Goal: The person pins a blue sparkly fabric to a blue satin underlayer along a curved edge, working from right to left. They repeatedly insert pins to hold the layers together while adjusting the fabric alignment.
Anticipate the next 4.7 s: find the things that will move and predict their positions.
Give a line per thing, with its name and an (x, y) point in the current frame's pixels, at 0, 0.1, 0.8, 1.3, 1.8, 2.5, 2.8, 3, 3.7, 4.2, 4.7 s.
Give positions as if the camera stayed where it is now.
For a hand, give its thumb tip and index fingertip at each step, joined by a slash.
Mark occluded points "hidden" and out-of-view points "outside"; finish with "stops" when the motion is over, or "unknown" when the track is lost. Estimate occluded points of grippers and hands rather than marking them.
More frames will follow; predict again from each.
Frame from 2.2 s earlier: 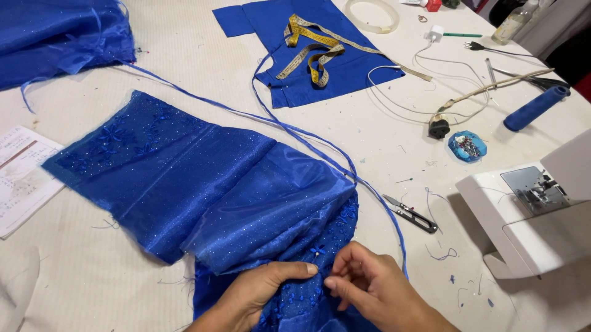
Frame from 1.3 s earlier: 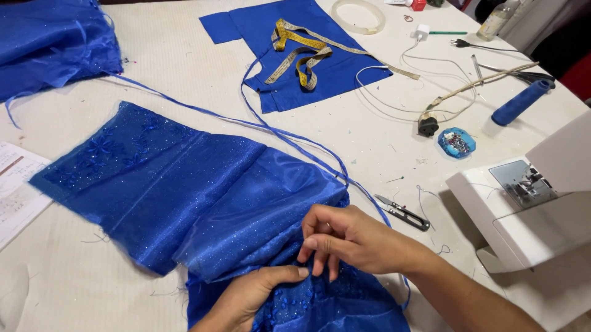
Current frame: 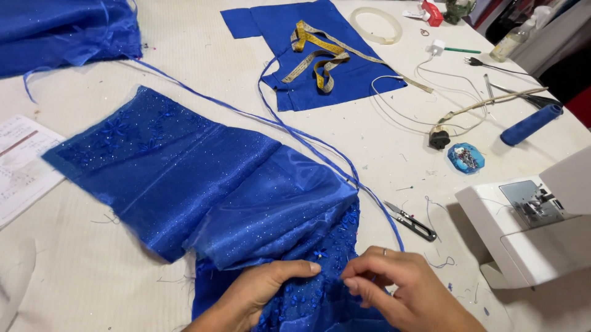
thin metal pin: (338, 279) (334, 280) (333, 282) (333, 283) (332, 283) (324, 279) (324, 281) (325, 279) (326, 282) hidden hidden
right hand: (348, 282)/(342, 280) (346, 287)/(340, 283) (344, 294)/(339, 290) (343, 296)/(337, 291) (341, 295)/(335, 291) (332, 293)/(332, 290) (327, 294)/(332, 296) (328, 292)/(332, 293) (328, 287)/(332, 291) (328, 285)/(332, 279) (328, 265)/(323, 258)

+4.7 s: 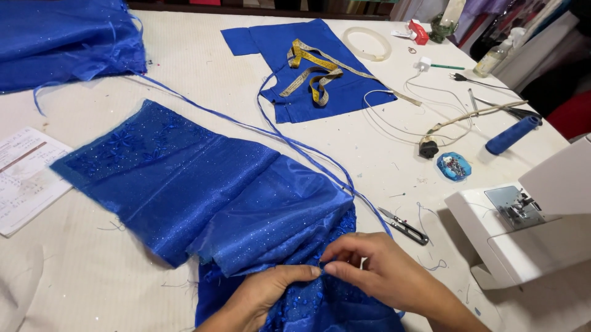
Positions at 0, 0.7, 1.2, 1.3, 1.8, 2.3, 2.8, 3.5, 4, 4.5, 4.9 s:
thin metal pin: hidden (319, 261) (320, 263) (320, 263) (321, 266) (331, 281) (331, 280) (330, 279) (331, 278) (330, 279) (326, 281)
right hand: (327, 271)/(322, 264) (319, 247)/(322, 251) (319, 256)/(321, 247) (320, 253)/(322, 247) (321, 245)/(323, 242) (342, 269)/(341, 272) (351, 274)/(341, 275) (348, 272)/(339, 273) (349, 271)/(338, 273) (348, 273)/(338, 274) (350, 283)/(338, 280)

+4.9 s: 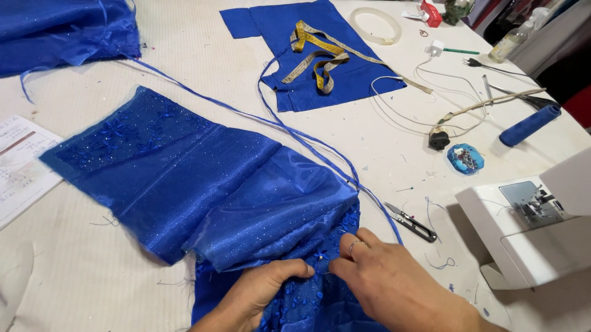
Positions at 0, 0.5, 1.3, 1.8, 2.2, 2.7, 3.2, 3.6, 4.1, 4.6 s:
left hand: (313, 271)/(313, 269) (318, 269)/(318, 268) (314, 270)/(321, 270) (317, 272)/(324, 271) (319, 273)/(326, 276) (324, 275)/(328, 271) (321, 279)/(322, 268) (323, 275)/(326, 262) (323, 276)/(327, 271) (320, 275)/(324, 268)
right hand: (351, 275)/(338, 271) (350, 292)/(337, 284) (339, 282)/(337, 278) (331, 281)/(330, 276) (334, 283)/(351, 271) (320, 277)/(318, 275) (318, 277)/(320, 281) (318, 267)/(319, 272) (319, 259)/(320, 262) (319, 257)/(318, 257)

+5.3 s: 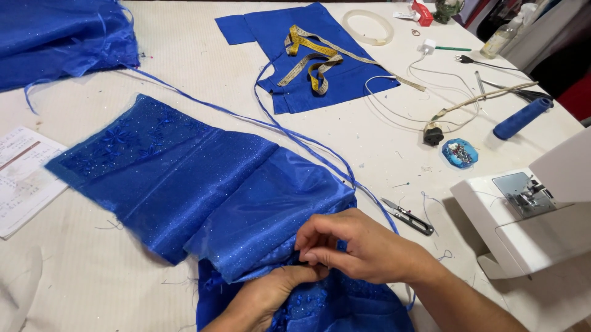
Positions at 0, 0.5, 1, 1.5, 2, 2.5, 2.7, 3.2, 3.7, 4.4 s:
left hand: (326, 270)/(329, 263) (326, 272)/(328, 262) (312, 272)/(318, 276) (312, 271)/(320, 274) (313, 270)/(317, 275) (313, 270)/(320, 272) (312, 269)/(320, 271) (313, 268)/(321, 269) (312, 262)/(318, 264) (311, 263)/(319, 264)
right hand: (304, 256)/(301, 252) (311, 258)/(305, 256) (338, 272)/(333, 270) (344, 277)/(331, 270) (343, 277)/(330, 271) (342, 277)/(329, 269) (341, 281)/(328, 270) (334, 277)/(331, 273) (331, 277)/(330, 276) (329, 278)/(329, 268)

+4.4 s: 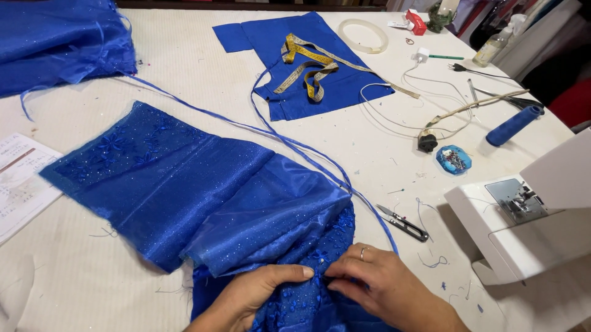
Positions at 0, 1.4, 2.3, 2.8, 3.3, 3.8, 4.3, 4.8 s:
left hand: (311, 271)/(319, 271) (319, 273)/(321, 265) (318, 280)/(323, 278) (315, 279)/(317, 280) (325, 279)/(327, 274) (323, 279)/(324, 272) (315, 279)/(320, 275) (329, 274)/(324, 267)
right hand: (328, 286)/(328, 275) (315, 268)/(317, 269) (312, 264)/(315, 265) (309, 257)/(312, 256) (308, 257)/(310, 256) (304, 254)/(306, 251) (321, 269)/(320, 268) (339, 290)/(337, 283)

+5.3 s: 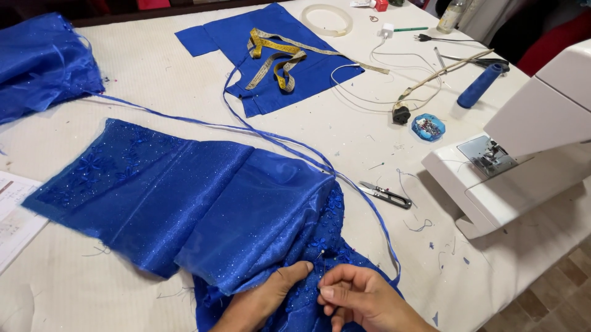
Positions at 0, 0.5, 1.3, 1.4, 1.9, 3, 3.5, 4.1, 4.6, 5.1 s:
thin metal pin: (322, 276) (318, 277) (319, 275) (319, 274) (316, 273) (319, 268) (318, 264) (320, 267) (319, 278) (321, 279)
left hand: (310, 262)/(299, 251) (311, 264)/(303, 254) (321, 252)/(319, 246) (322, 249)/(319, 241) (323, 250)/(316, 240) (317, 251)/(316, 252) (317, 252)/(318, 257) (313, 255)/(316, 259) (315, 262)/(322, 261) (315, 266)/(314, 253)
right hand: (321, 291)/(319, 289) (316, 293)/(316, 294) (315, 289)/(313, 289) (314, 289)/(312, 289) (314, 288)/(313, 286) (316, 282)/(317, 279) (316, 275)/(317, 273) (325, 274)/(314, 274) (317, 294)/(333, 274) (322, 289)/(332, 257)

